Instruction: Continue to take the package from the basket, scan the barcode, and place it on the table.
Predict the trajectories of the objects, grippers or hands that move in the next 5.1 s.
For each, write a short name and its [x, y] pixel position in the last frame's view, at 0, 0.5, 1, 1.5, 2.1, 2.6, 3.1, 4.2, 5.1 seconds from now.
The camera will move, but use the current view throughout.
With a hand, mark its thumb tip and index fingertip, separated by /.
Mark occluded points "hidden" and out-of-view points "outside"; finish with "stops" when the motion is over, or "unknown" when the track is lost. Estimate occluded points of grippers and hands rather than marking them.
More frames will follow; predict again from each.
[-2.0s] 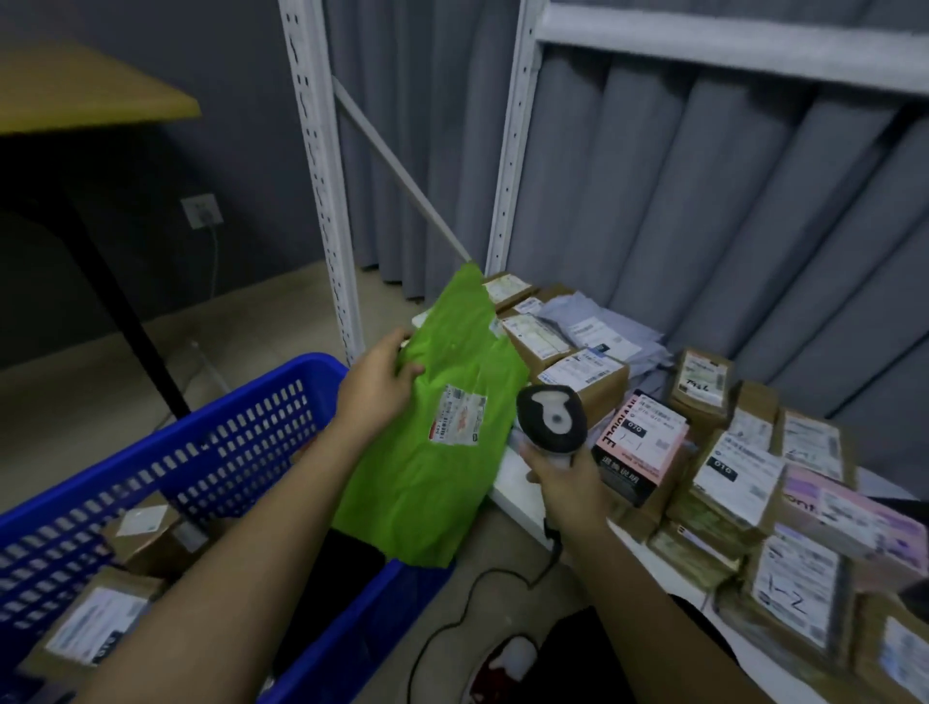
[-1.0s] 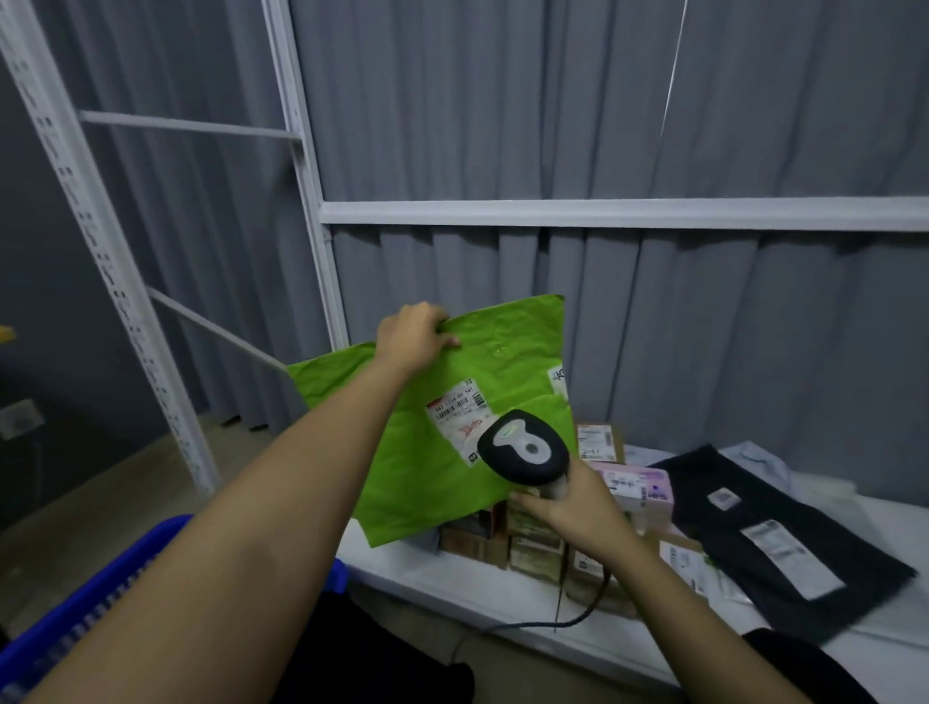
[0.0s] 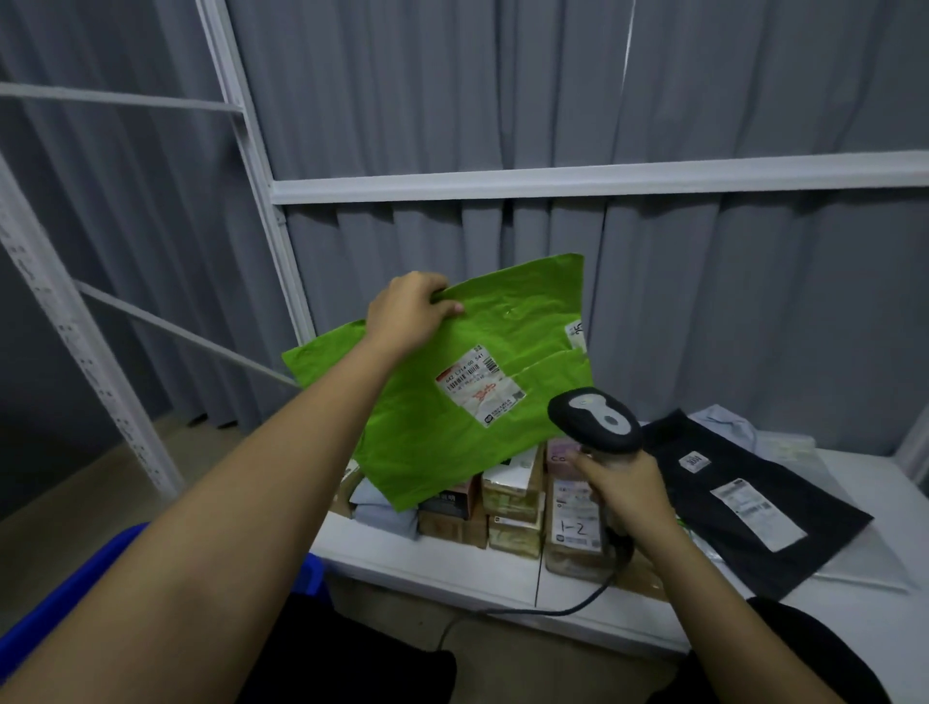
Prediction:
green mailer bag: [457, 385] [675, 357] [749, 414] [744, 477] stops
handheld barcode scanner: [597, 424] [762, 437] [826, 471] [796, 472] [568, 435] [225, 510] [200, 588] [241, 534] [252, 527]
black mailer bag: [147, 695] [147, 695] [147, 695] [147, 695] [147, 695] [147, 695] outside [125, 636] [94, 630]
left hand: [464, 303]/[438, 312] [662, 286]/[648, 297] [709, 371]/[706, 378] [688, 448]/[687, 451] [503, 453]/[504, 440] [135, 690]/[134, 681] outside [169, 608]/[104, 563] [64, 611]/[59, 605]
right hand: [568, 455]/[582, 449] [724, 450]/[723, 468] [784, 489]/[800, 501] [768, 490]/[784, 500] [536, 462]/[541, 460] [212, 555]/[230, 523] [195, 632]/[204, 613] [216, 598]/[221, 575] [221, 560]/[226, 565]

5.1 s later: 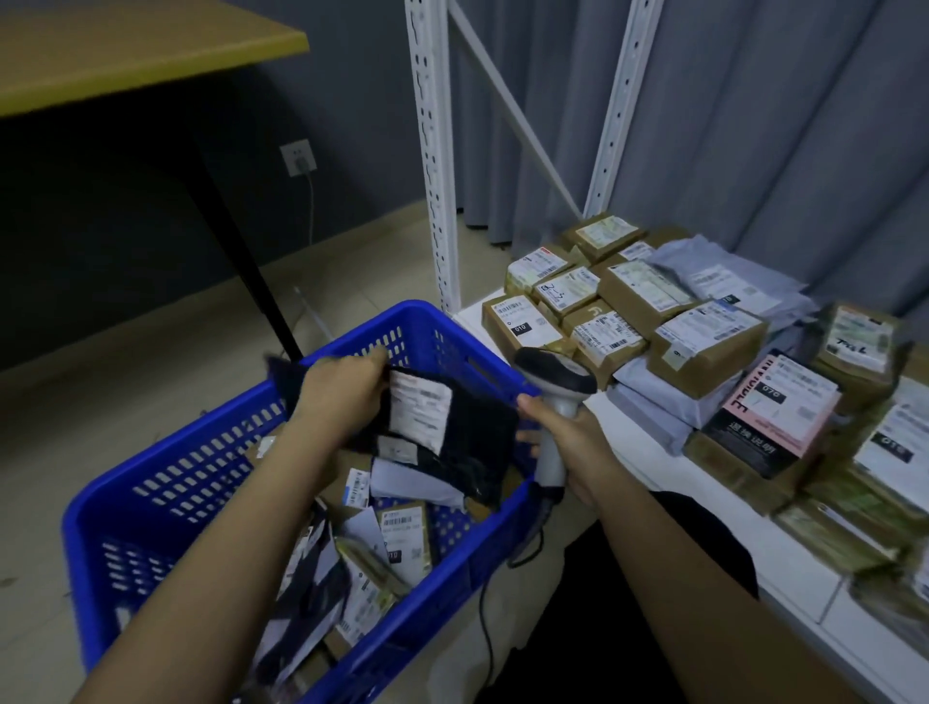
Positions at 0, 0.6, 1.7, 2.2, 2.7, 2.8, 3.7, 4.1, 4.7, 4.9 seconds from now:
handheld barcode scanner: [556, 379] [528, 387] [636, 349] outside outside outside outside [788, 333] [504, 468] [474, 499]
black mailer bag: [428, 424] [412, 393] [485, 333] outside outside outside outside outside hidden hidden
blue plastic basket: [319, 523] [319, 523] [319, 523] [319, 523] [319, 523] [319, 523] [319, 523] [319, 523] [328, 539] [322, 547]
left hand: [386, 370]/[381, 361] [391, 348]/[409, 351] [452, 309]/[473, 303] outside outside outside outside [612, 411]/[623, 405] [443, 563]/[449, 579] [442, 573]/[446, 569]
right hand: [520, 398]/[519, 402] [509, 422]/[525, 436] [598, 373]/[610, 398] outside outside outside outside [752, 380]/[779, 345] [500, 505]/[510, 481] [473, 536]/[485, 515]

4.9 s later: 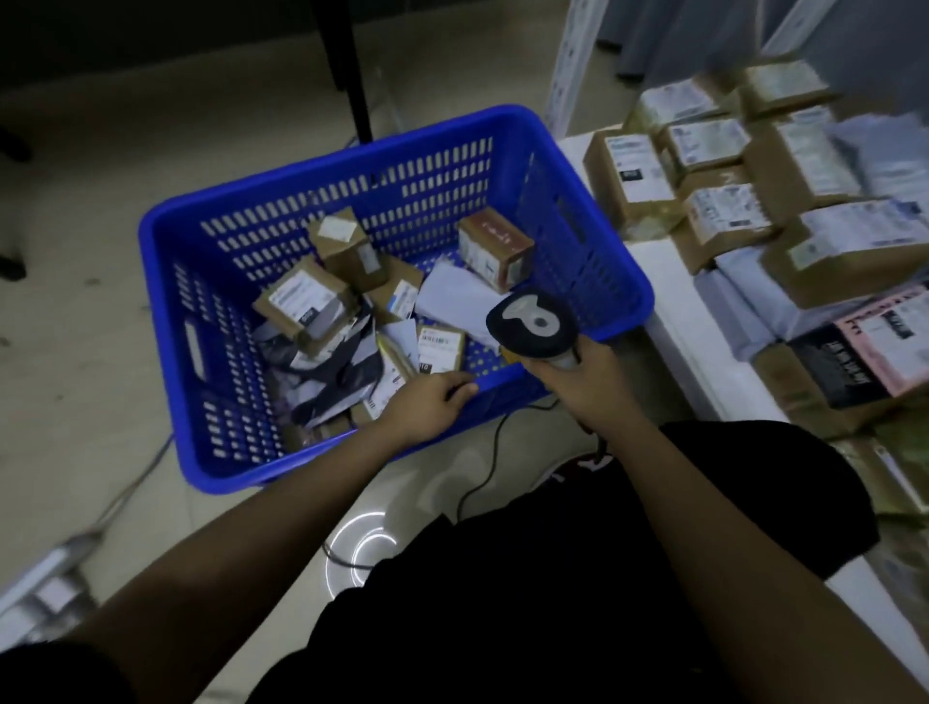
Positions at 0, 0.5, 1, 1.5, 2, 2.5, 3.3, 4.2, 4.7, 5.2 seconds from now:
handheld barcode scanner: [531, 325] [513, 329] [513, 329] [528, 308] [639, 291] [677, 287] [637, 275] [620, 292] outside outside
small dark gray mailer bag: [348, 363] [337, 368] [345, 368] [416, 307] [552, 282] [535, 268] [518, 299] [491, 240] outside outside
blue plastic basket: [389, 302] [368, 315] stops
left hand: [476, 382]/[478, 383] [367, 401]/[361, 387] [329, 386]/[329, 386] [445, 350]/[449, 352] [503, 302]/[521, 296] [469, 254]/[459, 230] [490, 257]/[489, 265] [475, 185]/[475, 202] [818, 158]/[840, 155] outside
right hand: [521, 357]/[537, 345] [508, 359]/[521, 364] [504, 355]/[516, 359] [513, 331]/[520, 334] [584, 309]/[606, 306] [628, 286]/[647, 291] [594, 286]/[632, 274] [579, 320]/[598, 327] outside outside

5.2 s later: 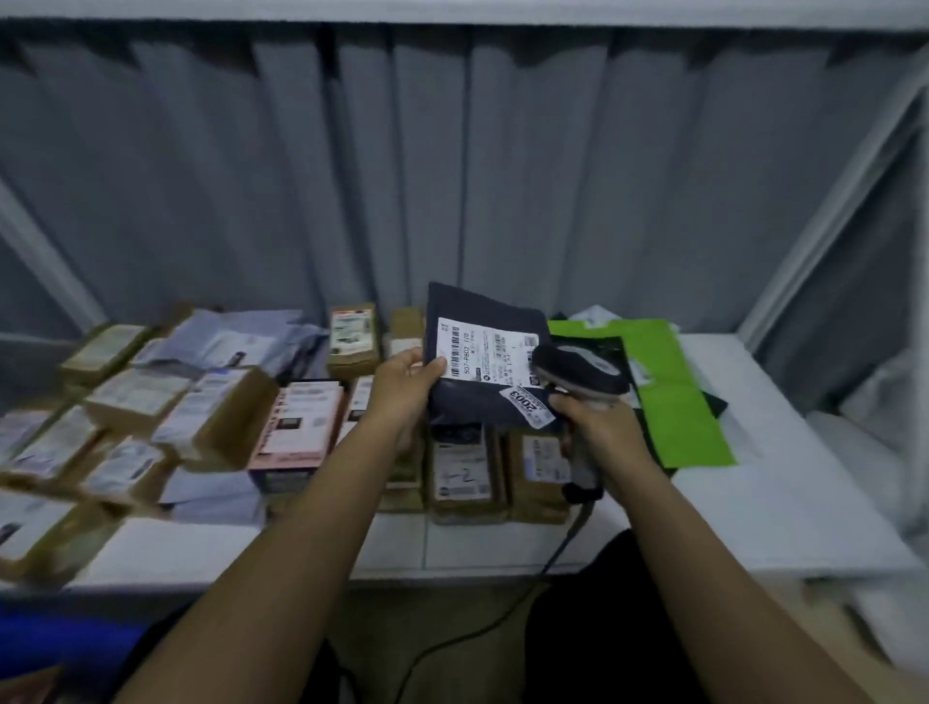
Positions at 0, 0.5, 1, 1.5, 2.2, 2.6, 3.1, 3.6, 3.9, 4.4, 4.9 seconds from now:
handheld barcode scanner: [581, 372] [660, 370] [554, 381] outside outside outside outside outside outside outside outside
small dark gray mailer bag: [486, 360] [604, 347] [602, 378] stops
left hand: [441, 360]/[444, 356] [578, 344]/[564, 344] [460, 405]/[471, 400] outside outside outside outside outside outside outside outside
right hand: [549, 400]/[558, 401] [623, 386]/[633, 396] [535, 409]/[540, 408] outside outside outside outside outside outside outside outside

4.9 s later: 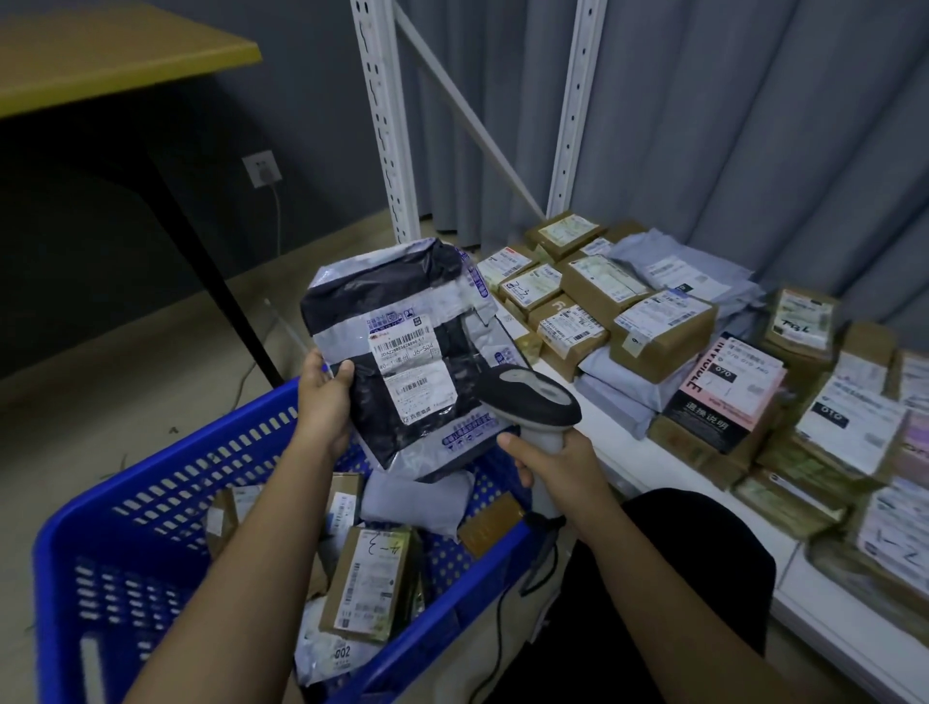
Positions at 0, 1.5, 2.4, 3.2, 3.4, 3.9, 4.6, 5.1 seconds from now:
handheld barcode scanner: [528, 401] outside outside [868, 358] [604, 327] [476, 445] [512, 418] [554, 417]
black and gray striped mailer bag: [414, 360] [790, 286] outside outside stops
yellow-taped cardboard box marked 4-3: [370, 584] [370, 584] [370, 584] [370, 584] [370, 584] [374, 579] [403, 493] [481, 472]
left hand: [349, 362]/[344, 341] [745, 250]/[759, 215] outside [621, 384]/[641, 369] [435, 457]/[446, 446] [384, 592]/[341, 574] [407, 564]/[339, 475] [471, 535]/[407, 435]
right hand: [501, 435]/[524, 458] outside outside [831, 410]/[836, 377] [590, 371]/[594, 361] [469, 478]/[476, 458] [494, 446]/[511, 426] [532, 468]/[547, 436]

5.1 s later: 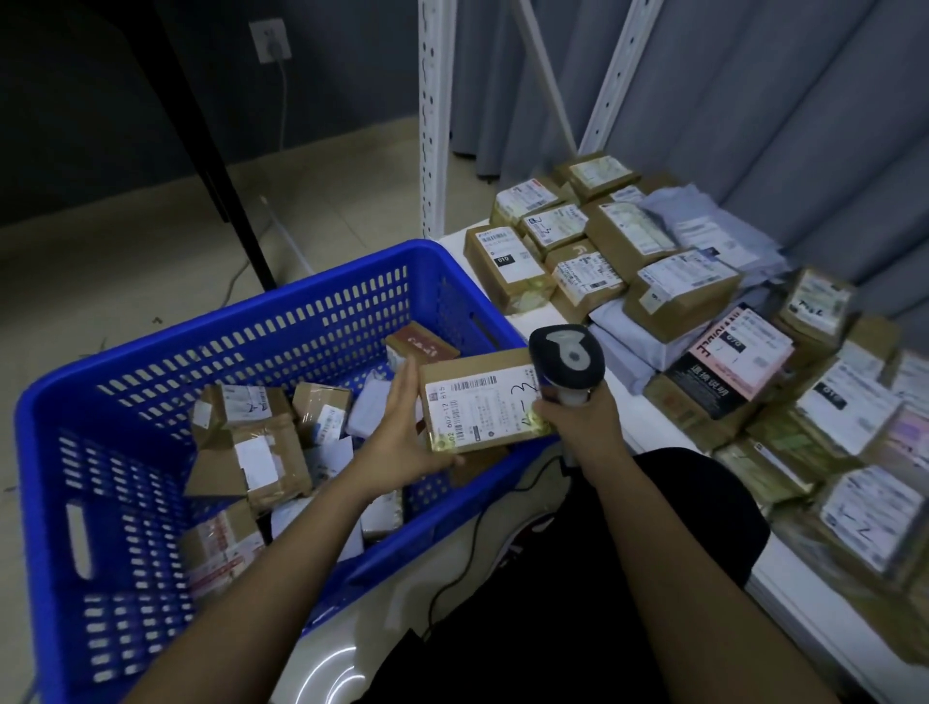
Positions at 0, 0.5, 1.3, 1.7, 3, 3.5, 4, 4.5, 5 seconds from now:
handheld barcode scanner: [566, 359] [577, 364] [612, 360] [835, 306] outside outside outside outside outside
yellow-taped cardboard box marked 4-3: [483, 402] [497, 374] [539, 381] [721, 269] [893, 363] outside outside outside outside
left hand: [468, 459]/[415, 355] [465, 370]/[448, 322] [538, 403]/[462, 321] [692, 300]/[617, 233] [842, 370]/[813, 325] outside outside outside outside
right hand: [536, 405]/[555, 377] [544, 405]/[555, 393] [573, 387]/[598, 366] [786, 327]/[811, 311] outside outside outside outside outside

